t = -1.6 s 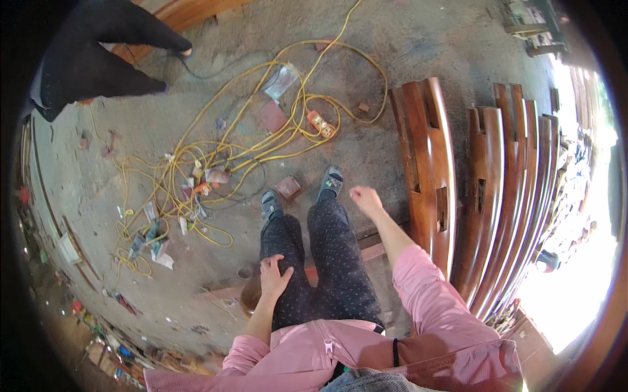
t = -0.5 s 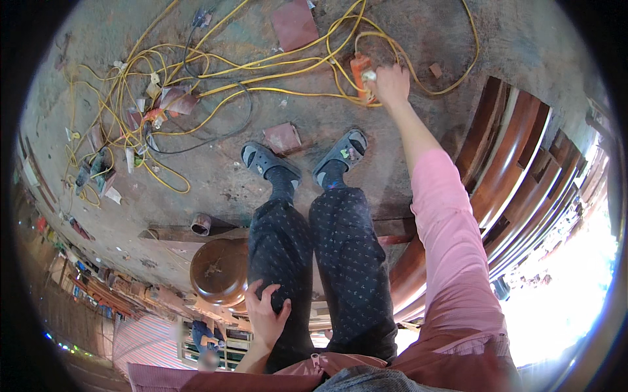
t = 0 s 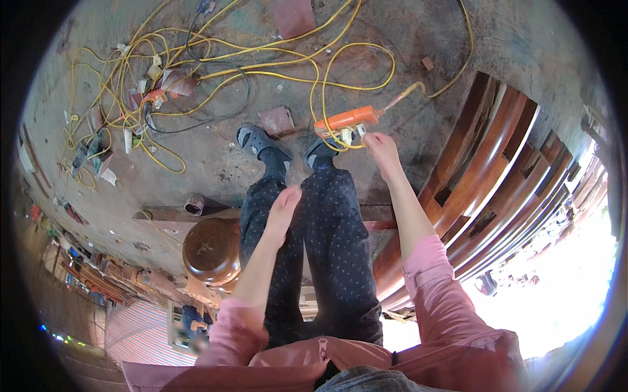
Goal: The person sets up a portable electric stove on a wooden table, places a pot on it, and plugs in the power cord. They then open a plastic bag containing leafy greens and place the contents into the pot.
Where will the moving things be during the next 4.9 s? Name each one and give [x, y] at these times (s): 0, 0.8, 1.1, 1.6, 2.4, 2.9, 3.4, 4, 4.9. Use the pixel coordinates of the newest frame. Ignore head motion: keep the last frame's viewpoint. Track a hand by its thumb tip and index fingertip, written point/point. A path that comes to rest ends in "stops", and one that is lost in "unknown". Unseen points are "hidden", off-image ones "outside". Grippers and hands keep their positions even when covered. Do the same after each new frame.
orange power strip: [347, 120] [354, 161] [339, 175] [223, 180] [225, 379] hidden hidden outside hidden
yellow extension cord: [465, 61] [455, 34] [450, 35] [334, 57] [330, 178] [444, 353] hidden outside [539, 253]
white plug on yellow cable: [361, 131] [391, 172] [381, 179] [502, 142] hidden hidden hidden hidden hidden
cream plug on yellow cable: [346, 136] [367, 184] [356, 193] [255, 172] [258, 367] outside hidden outside hidden
left hand: [296, 193]/[298, 189] [356, 182]/[353, 165] [345, 190]/[342, 177] [233, 185]/[256, 176] [244, 371]/[239, 338] outside unknown
right hand: [365, 138]/[366, 146] [396, 174]/[395, 176] [387, 183]/[387, 183] [501, 155]/[493, 150] [383, 255]/[381, 240] [318, 357]/[301, 355] unknown

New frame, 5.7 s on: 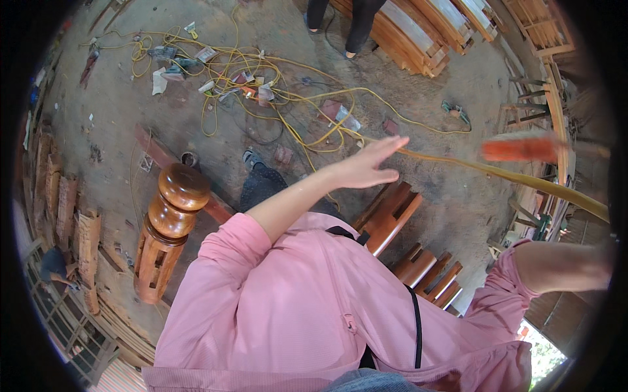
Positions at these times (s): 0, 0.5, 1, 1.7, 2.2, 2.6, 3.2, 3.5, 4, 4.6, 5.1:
orange power strip: hidden hidden [539, 213] [342, 133] [314, 136] [294, 107] [285, 99] stops
yellow extension cord: [431, 173] [459, 198] [355, 192] [394, 195] [274, 157] [231, 109] [184, 62] [158, 46] [144, 44] [148, 53] [133, 39]
gray-blue electric sander: [164, 52] [164, 52] [164, 52] [164, 52] [164, 52] [164, 52] [164, 52] [164, 52] [164, 52] [160, 62] [155, 76]
left hand: [399, 175]/[410, 137] [389, 182]/[388, 175] [465, 288]/[447, 272] [393, 128]/[389, 138] [147, 143]/[148, 134] [109, 226]/[108, 224] [97, 191]/[101, 193] [84, 125]/[87, 127] [136, 55]/[137, 54] [155, 59]/[157, 57] [123, 35]/[123, 38]

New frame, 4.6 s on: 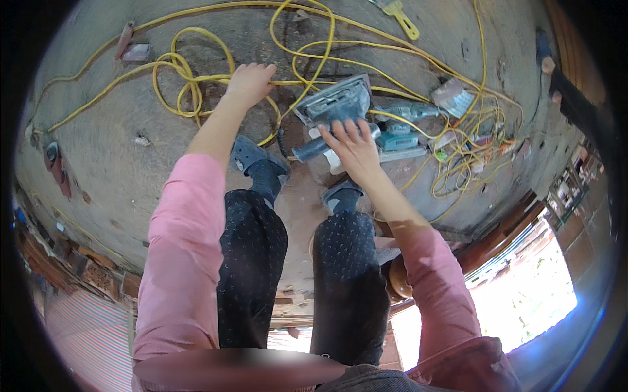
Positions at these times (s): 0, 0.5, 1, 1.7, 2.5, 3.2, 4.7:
yellow extension cord: [235, 78] [161, 92] [138, 382] hidden outside hidden hidden
gray-blue electric sander: [336, 115] [341, 152] [334, 153] [334, 153] [334, 153] [334, 153] hidden
left hand: [270, 85]/[269, 76] [100, 114]/[107, 119] unknown
right hand: [340, 143]/[331, 129] [350, 173]/[347, 167] [298, 218]/[308, 207] unknown

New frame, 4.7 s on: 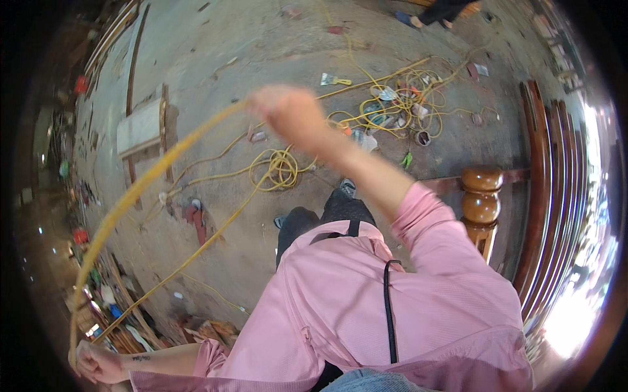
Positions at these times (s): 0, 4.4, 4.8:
orange power strip: hidden [65, 257] [73, 282]
yellow extension cord: [142, 183] [67, 273] [69, 299]
right hand: [257, 108]/[256, 101] [47, 249]/[47, 247] [53, 268]/[53, 266]

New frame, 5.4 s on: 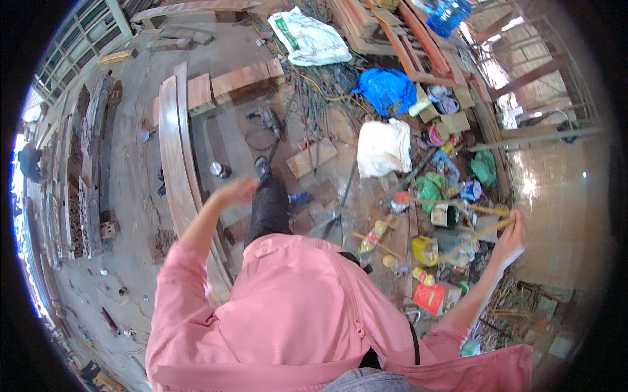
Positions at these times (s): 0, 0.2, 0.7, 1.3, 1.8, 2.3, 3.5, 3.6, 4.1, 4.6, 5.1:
orange power strip: [401, 199] [367, 166] [293, 67] outside outside hidden outside outside outside outside outside
yellow extension cord: [486, 227] [475, 177] [385, 21] outside outside outside outside outside outside outside outside
left hand: [257, 180]/[256, 189] [231, 197]/[239, 208] [207, 94]/[205, 103] outside outside outside outside outside outside outside outside
right hand: [514, 218]/[519, 210] [501, 164]/[505, 159] [437, 3]/[440, 1] outside outside outside outside outside outside outside outside

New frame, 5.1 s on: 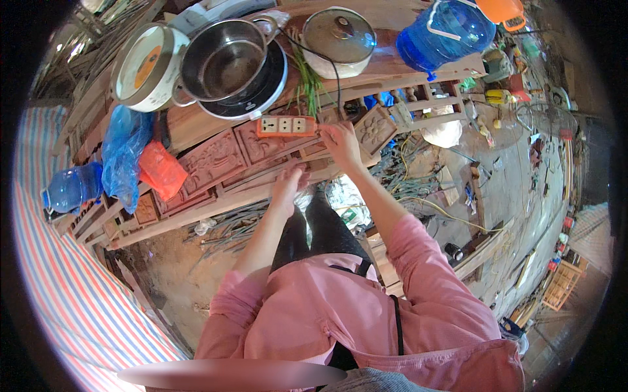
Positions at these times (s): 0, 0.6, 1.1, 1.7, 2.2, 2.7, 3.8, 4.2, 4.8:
black stove plug and cord: [341, 115] [352, 124] [332, 96] [300, 123] [297, 125] [298, 125] [298, 125] hidden hidden
left hand: [298, 168]/[297, 161] [291, 187]/[295, 201] [277, 183]/[283, 195] [271, 182]/[279, 195] [271, 178]/[280, 188] [265, 264]/[264, 261] [173, 221]/[178, 222] [142, 172]/[132, 161] [111, 189]/[104, 183]
right hand: [327, 133]/[328, 128] [360, 121]/[362, 116] [343, 108]/[345, 97] [310, 123]/[312, 116] [310, 131]/[310, 124] [353, 190]/[357, 170] [273, 191]/[277, 189] [123, 195]/[121, 190] [134, 147]/[124, 136]

